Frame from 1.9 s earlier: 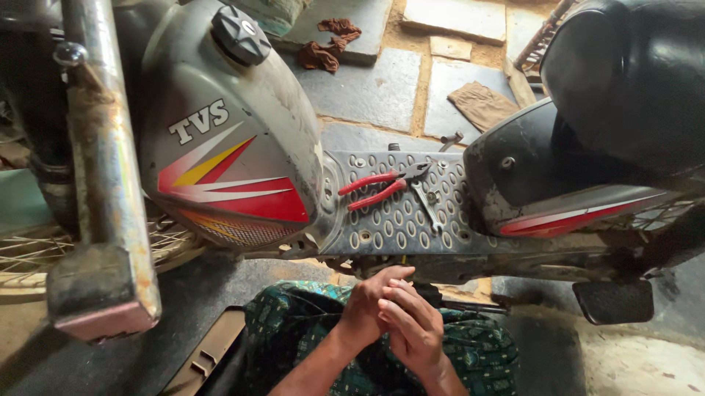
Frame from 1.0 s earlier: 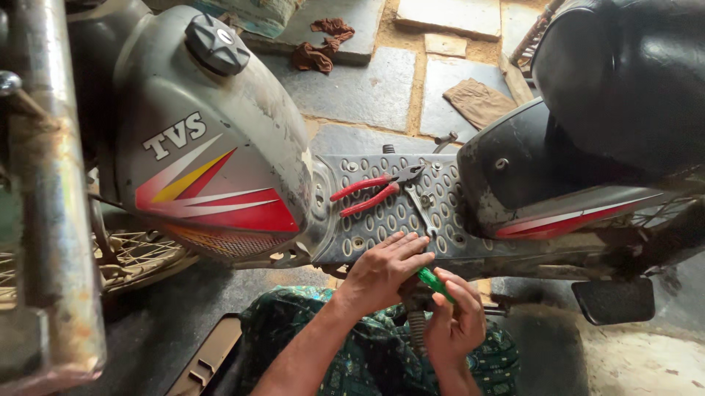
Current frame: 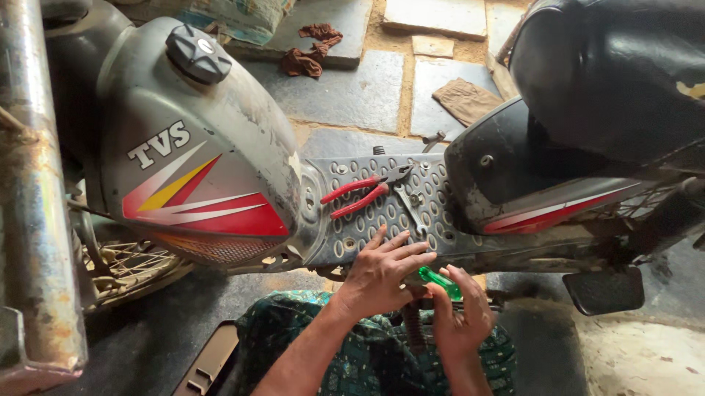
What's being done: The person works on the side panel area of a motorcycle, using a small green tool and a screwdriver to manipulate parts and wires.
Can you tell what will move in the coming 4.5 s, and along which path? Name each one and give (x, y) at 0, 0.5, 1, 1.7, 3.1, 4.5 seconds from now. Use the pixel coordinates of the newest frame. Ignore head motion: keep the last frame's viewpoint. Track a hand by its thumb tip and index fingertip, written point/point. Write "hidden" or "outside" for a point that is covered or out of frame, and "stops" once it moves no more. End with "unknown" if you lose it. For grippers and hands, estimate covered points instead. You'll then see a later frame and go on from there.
left hand: (424, 295)/(433, 256) (424, 281)/(438, 267) (430, 294)/(435, 270) (433, 290)/(440, 266) (422, 291)/(440, 274) (426, 292)/(440, 267)
right hand: (434, 283)/(450, 270) (446, 288)/(457, 267) (431, 284)/(456, 278) (451, 290)/(452, 274) (431, 291)/(453, 285) (428, 288)/(451, 277)

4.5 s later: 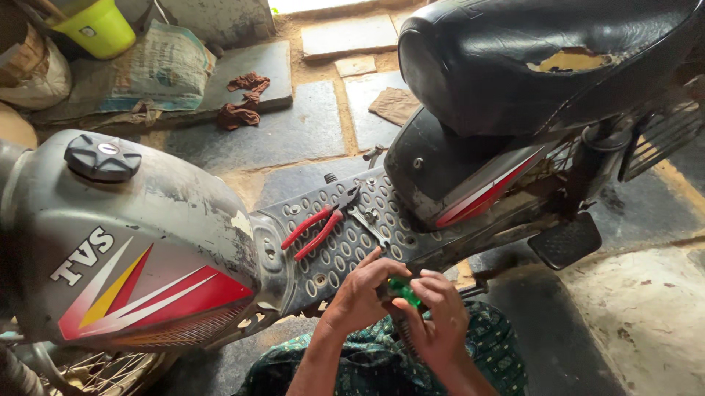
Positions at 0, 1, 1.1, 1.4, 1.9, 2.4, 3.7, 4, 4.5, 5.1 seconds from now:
left hand: (401, 302)/(405, 274) (400, 307)/(403, 284) (400, 305)/(405, 285) (402, 302)/(410, 281) (403, 303)/(399, 281) (401, 291)/(405, 274) (398, 293)/(399, 278) (395, 296)/(399, 278) (391, 300)/(392, 281) (377, 292)/(385, 257)
right hand: (397, 299)/(413, 283) (395, 309)/(409, 293) (396, 310)/(411, 294) (417, 303)/(419, 292) (399, 311)/(423, 297) (414, 300)/(417, 282) (405, 300)/(420, 270) (404, 298)/(410, 273) (397, 300)/(406, 280) (394, 301)/(399, 271)

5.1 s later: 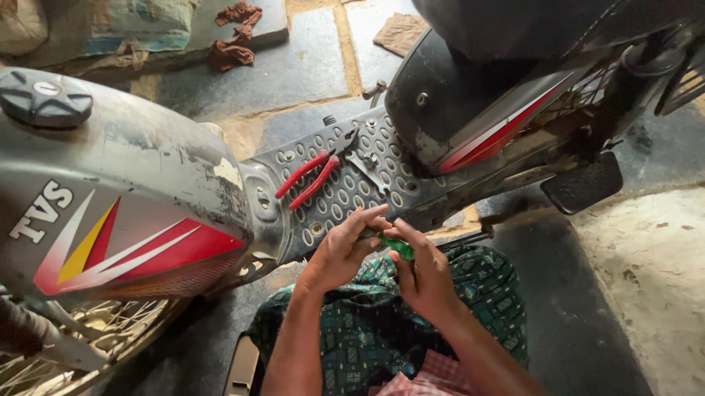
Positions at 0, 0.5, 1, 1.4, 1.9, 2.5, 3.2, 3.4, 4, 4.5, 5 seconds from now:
green-handled screwdriver: (398, 247) (388, 257) (392, 259) (396, 260) (399, 267) (398, 261) (410, 261) (420, 259) (408, 245) (417, 256) (408, 242)
left hand: (376, 244)/(385, 207) (380, 257)/(387, 230) (385, 259)/(388, 243) (388, 254)/(394, 238) (389, 262)/(395, 238) (389, 254)/(396, 236) (392, 262)/(406, 237) (398, 263)/(415, 237) (399, 254)/(415, 222) (405, 259)/(408, 240) (411, 253)/(416, 228)
right hand: (393, 252)/(399, 222) (382, 269)/(393, 238) (390, 267)/(383, 251) (395, 274)/(398, 243) (378, 275)/(379, 269) (399, 276)/(400, 249) (389, 269)/(417, 255) (396, 264)/(431, 252) (409, 256)/(414, 237) (399, 263)/(431, 250) (422, 257)/(416, 236)

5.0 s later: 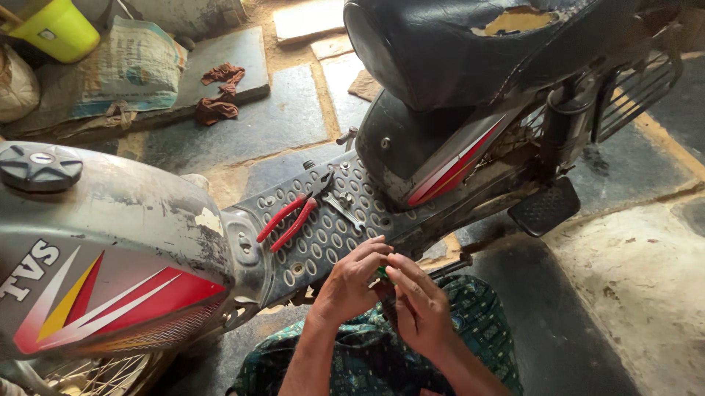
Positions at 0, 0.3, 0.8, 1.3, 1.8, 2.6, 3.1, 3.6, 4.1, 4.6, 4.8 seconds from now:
green-handled screwdriver: (383, 273) (387, 281) (392, 290) (379, 282) (381, 281) (392, 272) (393, 270) (395, 265) (381, 273) (395, 273) (391, 272)
right hand: (398, 287)/(389, 266) (379, 291)/(386, 272) (367, 306)/(398, 282) (387, 294)/(381, 273) (371, 288)/(394, 278) (383, 284)/(400, 268) (405, 286)/(395, 261) (391, 272)/(408, 267) (387, 267)/(400, 283) (396, 285)/(400, 263) (405, 288)/(395, 264)

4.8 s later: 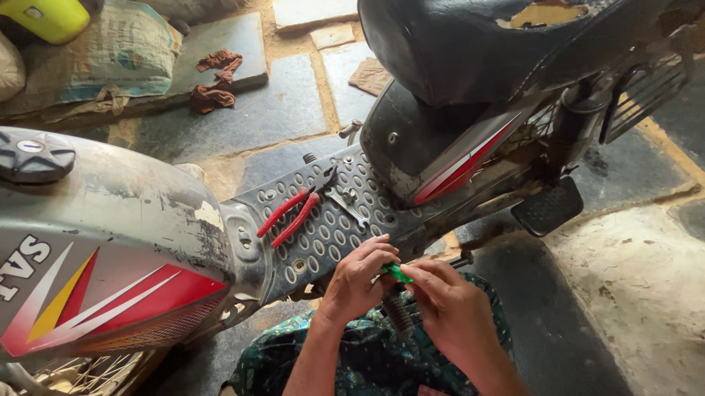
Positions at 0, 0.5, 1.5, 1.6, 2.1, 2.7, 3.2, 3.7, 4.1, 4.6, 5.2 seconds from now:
right hand: (412, 288)/(402, 264) (405, 269)/(422, 270) (405, 284)/(406, 256) (405, 284)/(400, 258) (396, 277)/(420, 279) (411, 274)/(412, 271) (402, 283)/(409, 265) (395, 276)/(416, 281) (393, 281)/(409, 289) (403, 297)/(399, 273) (388, 279)/(415, 293)

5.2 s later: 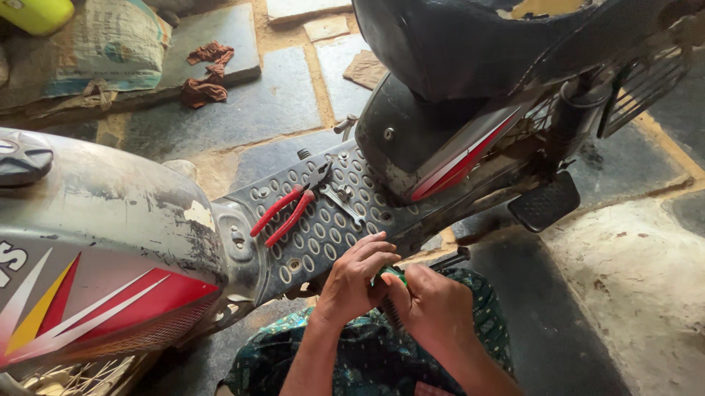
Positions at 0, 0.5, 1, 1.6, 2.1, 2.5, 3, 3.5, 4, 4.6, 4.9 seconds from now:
right hand: (385, 277)/(413, 290) (398, 271)/(397, 271) (400, 293)/(397, 265) (391, 275)/(413, 280) (406, 268)/(409, 276) (405, 286)/(407, 260) (394, 282)/(411, 277) (401, 270)/(415, 286) (405, 278)/(411, 277) (403, 289)/(398, 263) (390, 282)/(415, 284)

